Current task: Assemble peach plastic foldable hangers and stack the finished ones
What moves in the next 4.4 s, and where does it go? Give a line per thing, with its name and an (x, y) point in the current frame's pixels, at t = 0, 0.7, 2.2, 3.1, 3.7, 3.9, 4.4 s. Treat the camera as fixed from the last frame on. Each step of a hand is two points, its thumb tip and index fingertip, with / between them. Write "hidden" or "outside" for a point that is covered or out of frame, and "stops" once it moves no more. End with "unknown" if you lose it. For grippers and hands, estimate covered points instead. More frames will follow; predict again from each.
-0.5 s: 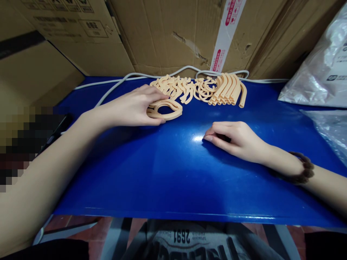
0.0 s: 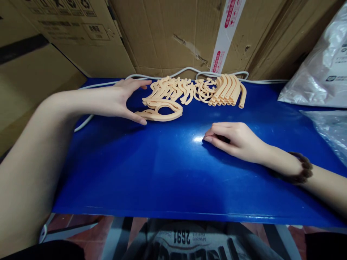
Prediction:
left hand: (146, 122)/(149, 80) (142, 118)/(145, 97) (143, 120)/(147, 95) (199, 149)/(204, 128) unknown
right hand: (208, 139)/(208, 142) (208, 140)/(207, 143) (208, 140)/(206, 142) (223, 110)/(225, 94) (223, 109)/(226, 97) (224, 109)/(226, 96) (228, 108)/(227, 99)

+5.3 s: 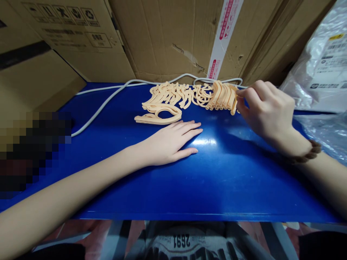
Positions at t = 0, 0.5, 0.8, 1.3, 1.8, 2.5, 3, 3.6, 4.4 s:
peach plastic hanger arm: hidden hidden hidden (238, 94) (242, 115) (200, 147) stops
peach plastic hanger arm: (235, 103) (235, 103) (235, 103) (235, 105) (245, 113) (206, 129) (206, 129) (204, 133) (205, 132)
right hand: (243, 97)/(237, 100) (232, 104)/(228, 103) (235, 99)/(229, 96) (238, 101)/(235, 100) (233, 127)/(239, 136) (205, 152)/(205, 148) (204, 149)/(206, 146) (210, 128)/(209, 136) (200, 103)/(195, 97)

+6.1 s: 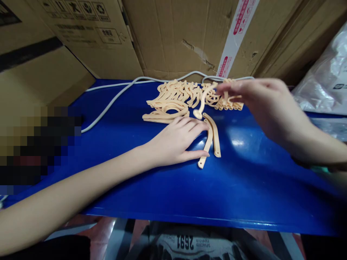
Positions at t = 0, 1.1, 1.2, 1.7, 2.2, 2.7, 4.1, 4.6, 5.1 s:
peach plastic hanger hook: (204, 95) (209, 121) (210, 121) (211, 129) (213, 130) (223, 124) (224, 123) (224, 125) (222, 127)
left hand: (209, 154)/(208, 130) (214, 159)/(197, 150) (209, 150)/(194, 151) (214, 160)/(193, 152) (204, 146)/(194, 150) (209, 153)/(202, 146) (185, 122)/(179, 106) stops
right hand: (232, 85)/(219, 89) (229, 121)/(222, 128) (230, 120)/(224, 131) (227, 121)/(228, 136) (224, 125)/(219, 139) (219, 127)/(214, 132) (219, 124)/(214, 129) (219, 124)/(213, 130) (217, 126)/(211, 134)

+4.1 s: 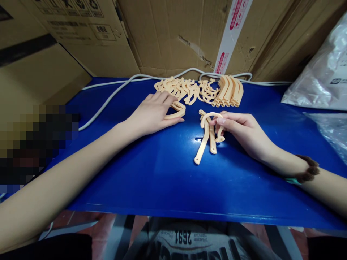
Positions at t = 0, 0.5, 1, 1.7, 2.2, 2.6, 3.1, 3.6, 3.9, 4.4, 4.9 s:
peach plastic hanger arm: (204, 142) (204, 142) (204, 142) (204, 142) (205, 141) (205, 144) (200, 145) (192, 148) stops
peach plastic hanger hook: (220, 119) (220, 121) (218, 123) (216, 126) (226, 113) (232, 109) (229, 113) (228, 114) (227, 115) stops
left hand: (183, 120)/(176, 103) (181, 119)/(177, 102) (181, 120)/(177, 101) (182, 118)/(178, 100) (208, 151)/(212, 120) (204, 152)/(209, 130) (206, 155)/(208, 135) (203, 140)/(201, 130) (152, 89)/(154, 89) (144, 99)/(144, 101) (146, 98)/(146, 99)
right hand: (216, 120)/(210, 125) (215, 120)/(209, 127) (213, 122)/(208, 130) (211, 126)/(205, 134) (222, 114)/(215, 121) (229, 106)/(220, 121) (224, 113)/(214, 133) (223, 115)/(214, 132) (224, 116)/(214, 135) stops

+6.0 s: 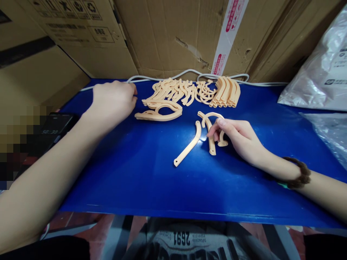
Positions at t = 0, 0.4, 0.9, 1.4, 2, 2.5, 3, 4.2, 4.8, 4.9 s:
peach plastic hanger arm: (190, 147) (190, 147) (191, 145) (191, 135) (189, 137) (188, 138) (187, 140) (184, 138) stops
peach plastic hanger hook: (222, 118) (221, 120) (221, 120) (221, 132) (227, 115) (227, 114) (223, 116) stops
left hand: (137, 93)/(133, 96) (142, 79)/(136, 82) (199, 149)/(201, 138) (197, 138)/(201, 130) (199, 137)/(198, 132) (198, 139)/(202, 138) (202, 140)/(206, 130) (206, 140)/(204, 137) (200, 137)/(197, 136) (198, 136)/(195, 136)
right hand: (217, 119)/(209, 138) (216, 122)/(209, 140) (219, 119)/(213, 139) (221, 130)/(213, 156) (219, 115)/(210, 127) (221, 114)/(211, 119) (218, 119)/(218, 106) (207, 130)/(206, 121) (212, 123)/(217, 97) (211, 123)/(210, 105)

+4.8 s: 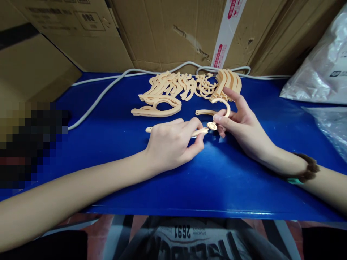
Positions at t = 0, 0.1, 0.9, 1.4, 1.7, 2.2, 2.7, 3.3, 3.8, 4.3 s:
peach plastic hanger arm: (184, 133) (185, 133) (190, 124) (190, 125) (192, 127) (191, 128) (192, 127) (196, 127) (198, 128) (199, 129)
peach plastic hanger hook: (228, 110) (226, 111) (226, 103) (225, 102) (225, 101) (226, 103) (226, 102) (224, 105) (227, 104) (234, 100)
left hand: (200, 133)/(197, 132) (199, 132)/(195, 132) (201, 126)/(201, 122) (201, 127)/(202, 123) (202, 128)/(202, 123) (201, 128)/(201, 121) (202, 127)/(201, 121) (200, 127)/(202, 124) (200, 130)/(202, 126) (199, 131)/(203, 129)
right hand: (213, 118)/(218, 90) (213, 118)/(211, 99) (216, 115)/(212, 110) (217, 114)/(214, 109) (219, 112)/(216, 107) (216, 113)/(209, 115) (217, 110)/(217, 123) (216, 114)/(219, 128) (216, 116)/(221, 133) (219, 117)/(221, 129)

